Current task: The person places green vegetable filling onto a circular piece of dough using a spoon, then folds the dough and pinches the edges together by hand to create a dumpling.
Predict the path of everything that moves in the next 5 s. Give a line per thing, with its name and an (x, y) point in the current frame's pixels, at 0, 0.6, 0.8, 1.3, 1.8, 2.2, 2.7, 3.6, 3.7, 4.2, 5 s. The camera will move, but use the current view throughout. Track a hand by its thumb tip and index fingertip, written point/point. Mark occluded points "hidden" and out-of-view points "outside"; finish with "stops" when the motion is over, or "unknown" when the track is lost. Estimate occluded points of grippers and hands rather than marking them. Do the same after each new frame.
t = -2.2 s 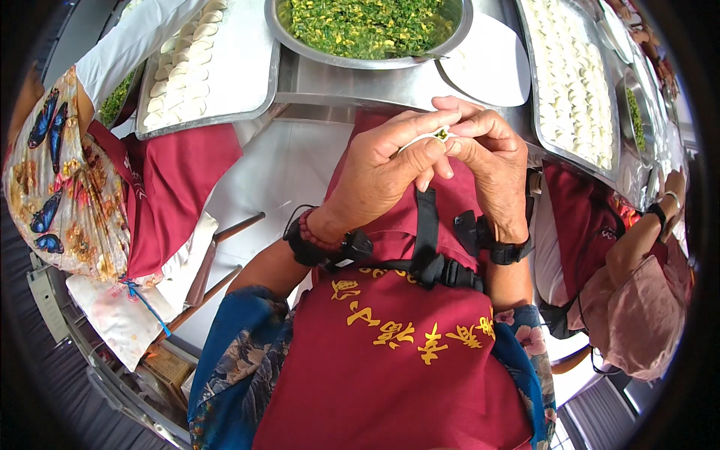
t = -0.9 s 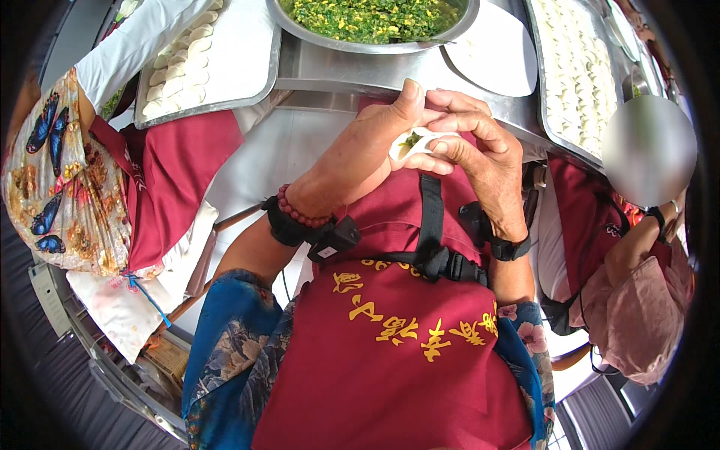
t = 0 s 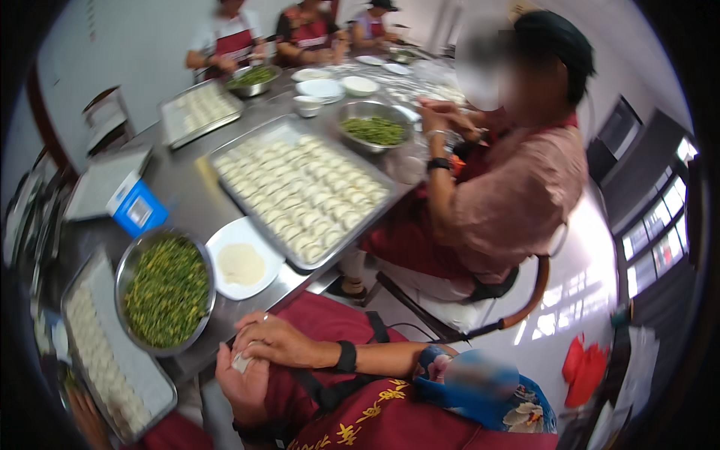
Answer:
white folded dumpling: (242, 361) (250, 360) (251, 359) (260, 353) (264, 351) (261, 347) (258, 354) (266, 352) (262, 355) (255, 353) (252, 348)
left hand: (223, 339)/(242, 326) (233, 339)/(243, 327) (235, 339)/(245, 326) (238, 341)/(258, 326) (240, 337)/(266, 326) (236, 334)/(263, 321) (235, 341)/(261, 325) (244, 337)/(270, 329) (231, 337)/(264, 328) (230, 342)/(252, 330) (230, 342)/(252, 330)
right hand: (248, 353)/(243, 348) (257, 353)/(251, 345) (259, 353)/(255, 345) (292, 324)/(281, 315) (535, 260)/(516, 183) (262, 277)/(252, 267) (270, 335)/(256, 312) (265, 352)/(255, 338) (268, 353)/(256, 341) (263, 352)/(256, 344) (259, 348)/(252, 340)

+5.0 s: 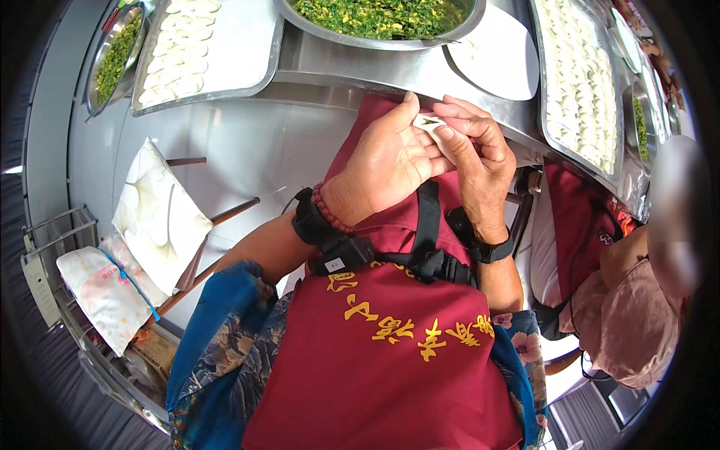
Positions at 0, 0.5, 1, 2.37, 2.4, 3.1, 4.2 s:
white folded dumpling: (430, 125) (430, 132) (436, 129) (444, 150) (445, 154) (443, 143) (444, 138)
left hand: (410, 93)/(450, 111) (424, 102)/(453, 116) (421, 98)/(453, 113) (413, 87)/(463, 116) (415, 87)/(464, 115) (410, 88)/(466, 121) (397, 89)/(459, 116)

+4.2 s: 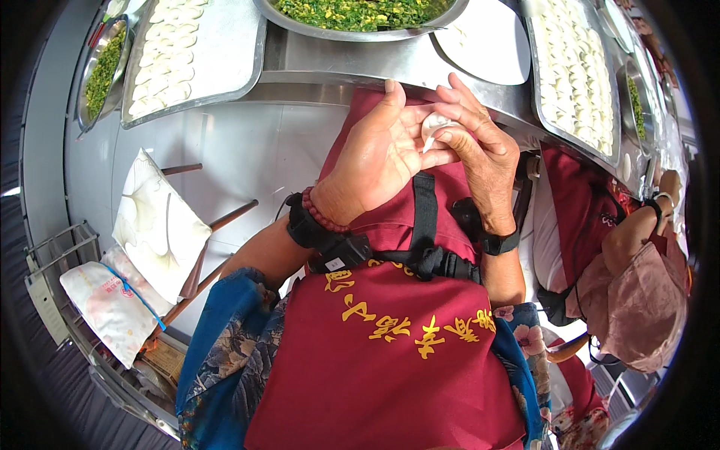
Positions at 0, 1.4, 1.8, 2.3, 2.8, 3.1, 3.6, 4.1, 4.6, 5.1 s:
white folded dumpling: (436, 128) (439, 136) (438, 132) (428, 126) (427, 133) (415, 143) (407, 143) (417, 139) (418, 124) (422, 127)
left hand: (386, 81)/(450, 105) (414, 80)/(452, 98) (424, 77)/(452, 87) (403, 76)/(436, 81) (412, 84)/(439, 93) (400, 87)/(432, 98) (392, 93)/(435, 123) (385, 84)/(432, 115) (398, 66)/(446, 103) (402, 70)/(446, 102)
right hand: (442, 132)/(437, 114) (453, 129)/(447, 121) (448, 127)/(439, 106) (429, 135)/(444, 89) (434, 138)/(430, 115) (425, 140)/(419, 131) (404, 176)/(408, 166) (425, 147)/(416, 133) (432, 129)/(423, 119) (440, 124)/(431, 115)

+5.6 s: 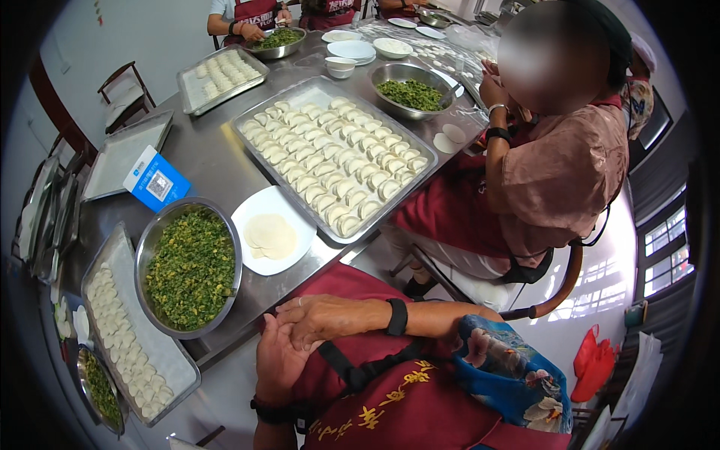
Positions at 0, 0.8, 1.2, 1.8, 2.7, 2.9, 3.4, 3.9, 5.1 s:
white folded dumpling: (291, 333) (294, 336) (289, 334) (289, 329) (294, 335) (293, 324) (265, 208) (258, 100) (312, 104)
right hand: (311, 349)/(306, 343) (294, 328)/(288, 326) (293, 331)/(281, 322) (294, 332)/(279, 317) (302, 326)/(290, 325) (301, 314)/(292, 316) (266, 197)/(258, 199) (256, 92)/(258, 95) (306, 97)/(309, 98)

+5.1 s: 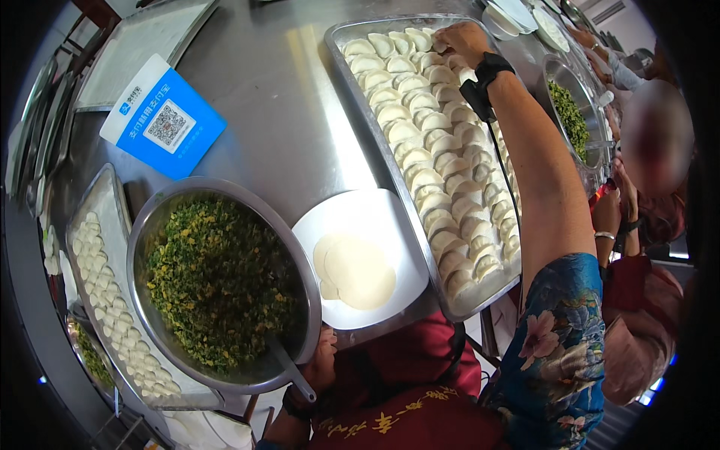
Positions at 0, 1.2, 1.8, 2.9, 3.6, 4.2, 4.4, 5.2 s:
round dough wrapper: (358, 271) (349, 282) (359, 245) (356, 311) (352, 302) (396, 272) (360, 346) (285, 405)
left hand: (322, 342)/(335, 338) (335, 335)/(344, 327) (331, 348)/(343, 336) (343, 330)/(344, 297) (351, 316)/(350, 293) (361, 328)/(360, 300) (330, 355)/(357, 314) (264, 398)/(285, 371)
right hand: (439, 33)/(439, 35) (355, 271)/(357, 261) (397, 230)/(385, 221) (374, 300)/(369, 290) (360, 293)/(363, 278) (439, 262)/(422, 250) (406, 317)/(382, 311) (293, 358)/(292, 342)

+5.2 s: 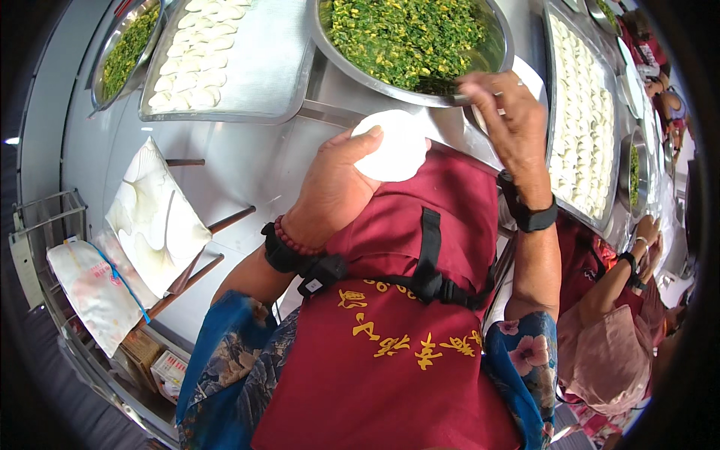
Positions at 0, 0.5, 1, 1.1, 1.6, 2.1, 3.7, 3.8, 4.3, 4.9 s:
round dough wrapper: (389, 145) (352, 123) (357, 97) (359, 88) (377, 50) (387, 59) (396, 80) (397, 81) (425, 102) (450, 118)
flat metal filling spoon: (457, 92) (448, 44) (437, 31) (440, 29) (450, 48) (419, 81) (462, 98) (459, 98) hidden hidden
left hand: (377, 121)/(405, 123) (315, 98)/(361, 95) (318, 75)/(363, 68) (331, 65)/(369, 59) (346, 12)/(389, 8) (368, 27)/(397, 23) (350, 38)/(401, 36) (353, 38)/(403, 39) (372, 50)/(443, 54) (464, 118)/(480, 103)
right hand: (466, 91)/(469, 83) (463, 31)/(461, 39) (472, 24)/(452, 27) (478, 24)/(458, 26) (498, 57)/(474, 47) (438, 145)/(445, 112) (485, 105)/(490, 96) (479, 104)/(485, 94) (450, 141)/(459, 121) (461, 137)/(467, 123)

